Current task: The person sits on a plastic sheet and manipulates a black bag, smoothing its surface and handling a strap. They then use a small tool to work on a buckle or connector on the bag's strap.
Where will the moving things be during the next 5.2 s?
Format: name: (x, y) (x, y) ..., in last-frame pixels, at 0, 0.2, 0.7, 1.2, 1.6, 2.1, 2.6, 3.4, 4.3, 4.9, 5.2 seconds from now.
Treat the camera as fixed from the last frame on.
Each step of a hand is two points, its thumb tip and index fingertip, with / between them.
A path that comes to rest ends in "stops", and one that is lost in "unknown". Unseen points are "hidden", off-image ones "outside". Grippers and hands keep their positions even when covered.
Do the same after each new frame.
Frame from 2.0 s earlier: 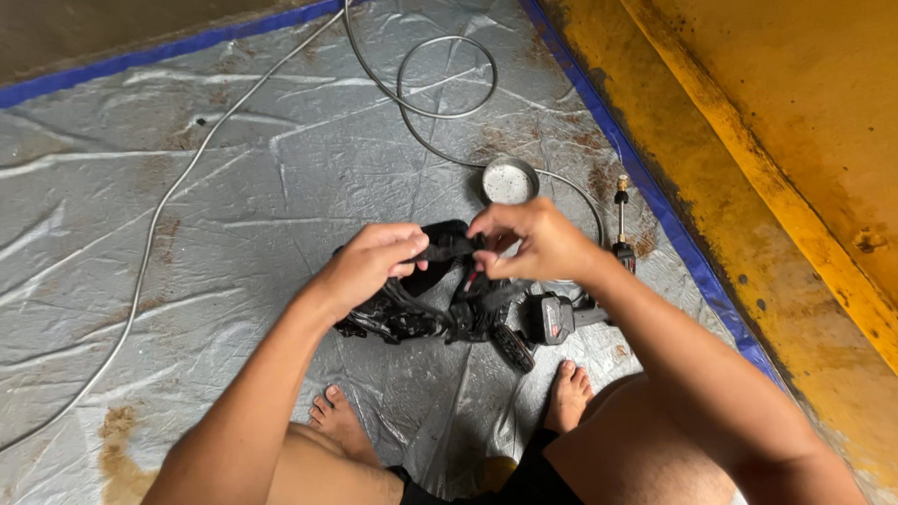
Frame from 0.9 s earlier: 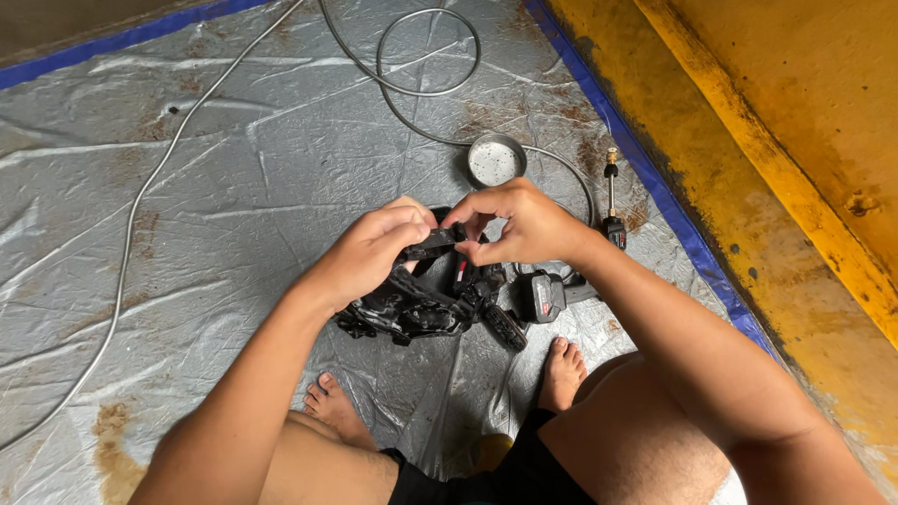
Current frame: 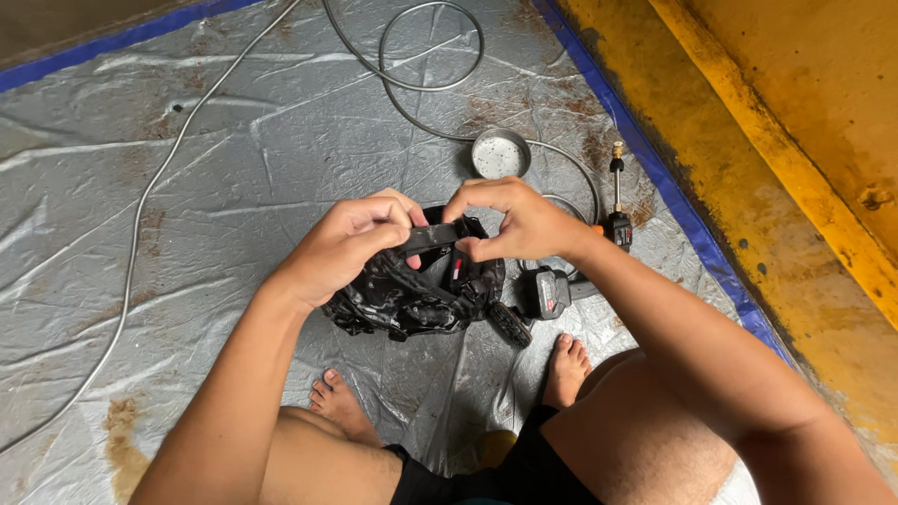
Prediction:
black bag with strap: (413, 283) (418, 284) (421, 280) (428, 276) (432, 277) (436, 279) (439, 283) (454, 279) (447, 274) stops
left hand: (405, 237)/(402, 252) (412, 241)/(405, 253) (415, 255)/(424, 207) (426, 251)/(430, 205) (424, 253)/(430, 214) (428, 253)/(430, 210) (438, 255)/(441, 221) (450, 256)/(445, 229) (441, 235)/(453, 232) (445, 253)/(444, 250) (433, 236)/(435, 232)
right hand: (457, 246)/(442, 224) (436, 237)/(435, 245) (443, 225)/(444, 231) (452, 222)/(442, 221) (445, 237)/(442, 237) (443, 237)/(442, 225) (451, 241)/(449, 229) (455, 227)/(443, 230) (453, 230)/(450, 229) (461, 242)/(453, 242) (452, 243)/(446, 242)

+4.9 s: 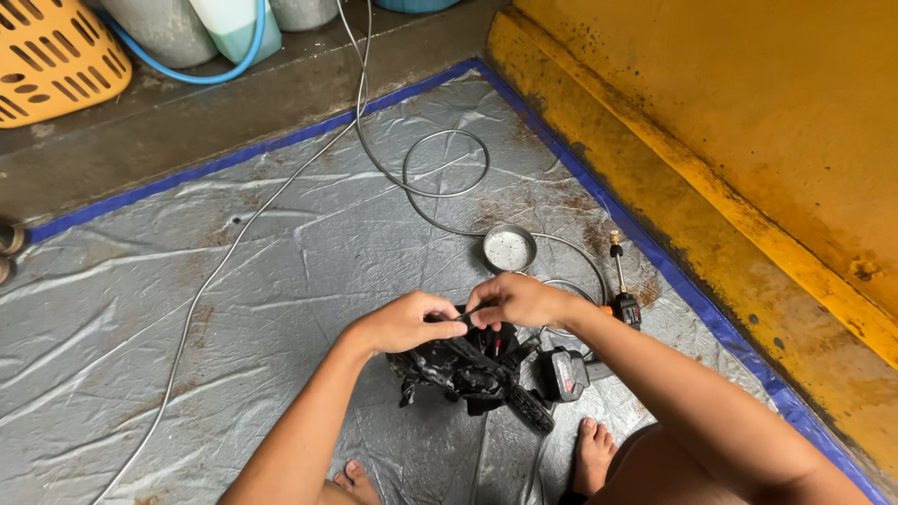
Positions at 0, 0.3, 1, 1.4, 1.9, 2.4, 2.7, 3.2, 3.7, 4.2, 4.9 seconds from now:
black bag with strap: (463, 365) (462, 359) (467, 350) (462, 352) (461, 345) (466, 350) (468, 354) (468, 352) (475, 348) (466, 340) (476, 328)
left hand: (461, 332)/(460, 331) (450, 318)/(452, 314) (455, 307)/(456, 303) (455, 312)/(459, 300) (444, 305)/(446, 292) (453, 311)/(445, 304) (457, 308)/(448, 304) (462, 298)/(460, 302) (466, 298)/(458, 299) (448, 287)/(456, 265) (502, 339)/(503, 321)
right hand: (475, 322)/(468, 323) (467, 324)/(462, 324) (457, 312)/(458, 301) (464, 308)/(463, 304) (483, 298)/(459, 286) (457, 326)/(450, 304) (454, 319)/(454, 305) (457, 311)/(459, 295) (466, 311)/(468, 291) (473, 312)/(466, 294) (473, 270)/(468, 251)

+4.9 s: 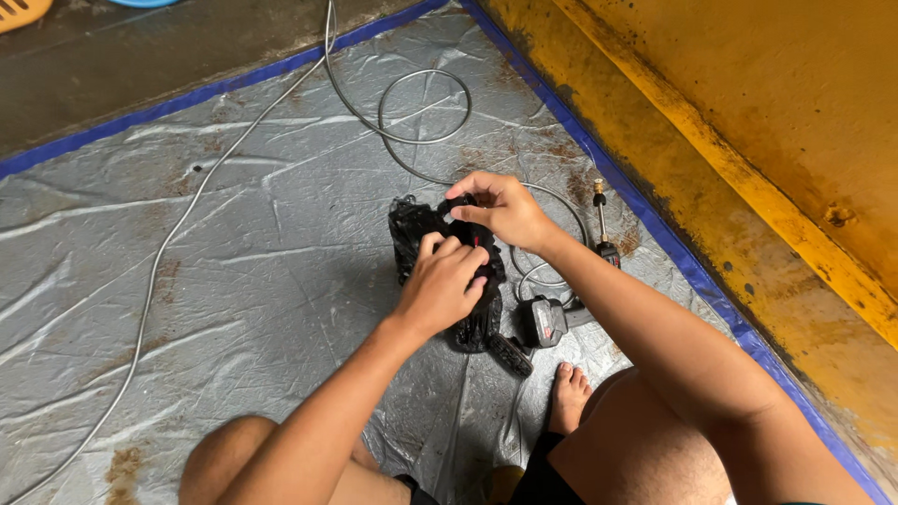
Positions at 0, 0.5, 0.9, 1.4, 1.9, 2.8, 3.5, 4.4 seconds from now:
left hand: (483, 284)/(484, 266) (479, 284)/(476, 275) (448, 259)/(460, 255) (436, 239)/(440, 234) (429, 240)/(440, 238) (442, 250)/(450, 246) (439, 248)/(445, 246) (429, 249)/(432, 252)
right hand: (453, 214)/(448, 193) (460, 206)/(456, 191) (470, 216)/(463, 201) (439, 258)/(441, 229) (440, 247)/(443, 226) (459, 256)/(457, 236) (461, 266)/(459, 247) (481, 251)/(482, 227)

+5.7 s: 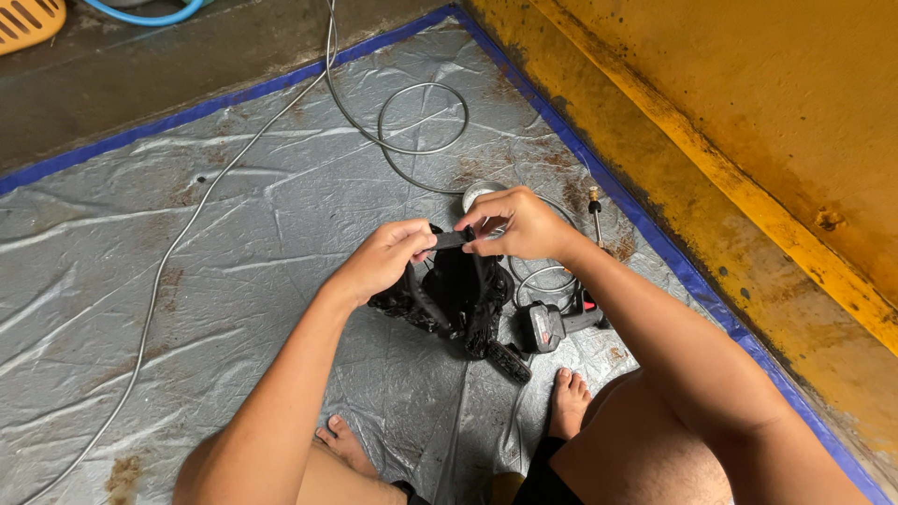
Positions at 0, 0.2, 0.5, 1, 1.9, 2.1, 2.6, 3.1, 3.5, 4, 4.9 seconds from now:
black bag with strap: (449, 292) (446, 293) (448, 296) (444, 293) (451, 292) (455, 289) (459, 294) (467, 302) (467, 301) (463, 305) (473, 307)
left hand: (432, 239)/(421, 257) (431, 243)/(416, 259) (430, 248)/(419, 267) (426, 250)/(423, 268) (447, 280)/(437, 231) (449, 257)/(446, 227) (448, 255)/(448, 231) (452, 273)/(457, 250) (452, 274)/(454, 251) (451, 282)/(452, 258) (443, 281)/(450, 259)
right hand: (464, 250)/(459, 231) (463, 255)/(457, 235) (462, 261)/(455, 242) (456, 258)/(446, 241) (439, 238)/(439, 236) (451, 231)/(455, 234) (464, 235)/(466, 241) (466, 256)/(467, 254) (465, 258)/(462, 250) (463, 265)/(457, 258) (454, 274)/(449, 258)

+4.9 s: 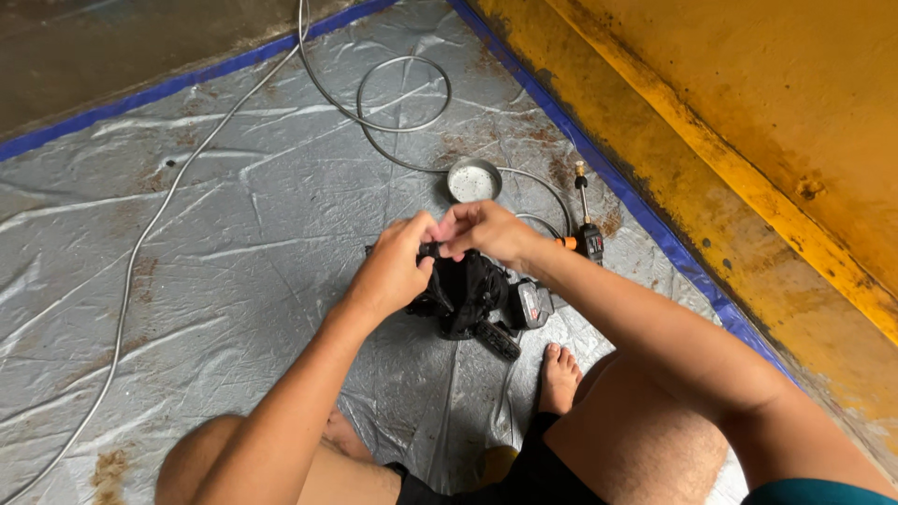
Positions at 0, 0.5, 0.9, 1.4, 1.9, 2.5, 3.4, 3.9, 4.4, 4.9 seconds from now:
black bag with strap: (460, 288) (453, 286) (450, 284) (445, 284) (446, 283) (441, 278) (445, 285) (447, 285) stops
left hand: (428, 261)/(435, 239) (410, 245)/(421, 223) (407, 239)/(417, 222) (424, 252)/(433, 249) (429, 255)/(431, 265) (430, 230)/(442, 231) (427, 240)/(434, 222) (431, 249)/(434, 230) (443, 245)/(437, 228) (447, 251)/(431, 235)
right hand: (440, 254)/(434, 238) (429, 248)/(422, 233) (423, 236)/(421, 229) (443, 248)/(429, 243) (432, 242)/(430, 238) (433, 240)/(433, 229) (437, 240)/(426, 226) (447, 237)/(439, 239) stops

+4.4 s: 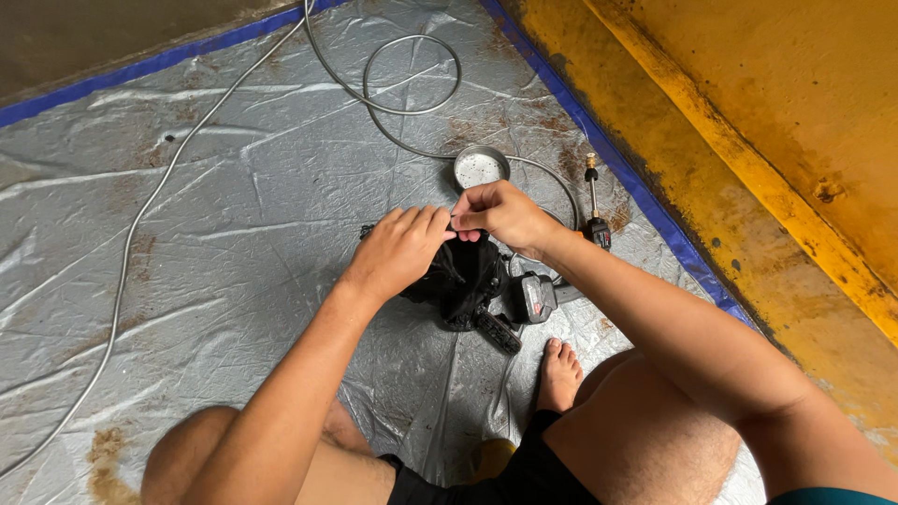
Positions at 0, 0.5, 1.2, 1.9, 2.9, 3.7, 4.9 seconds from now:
left hand: (449, 235)/(443, 218) (453, 242)/(437, 225) (436, 247)/(433, 226) (426, 217)/(425, 221) (443, 215)/(432, 221) (436, 224)/(438, 219) (436, 244)/(436, 232)
right hand: (452, 224)/(448, 224) (454, 228)/(453, 225) (453, 222)/(457, 224) (446, 220)/(449, 218) (439, 223)/(448, 214) (452, 222)/(454, 219) (450, 252)/(441, 247)

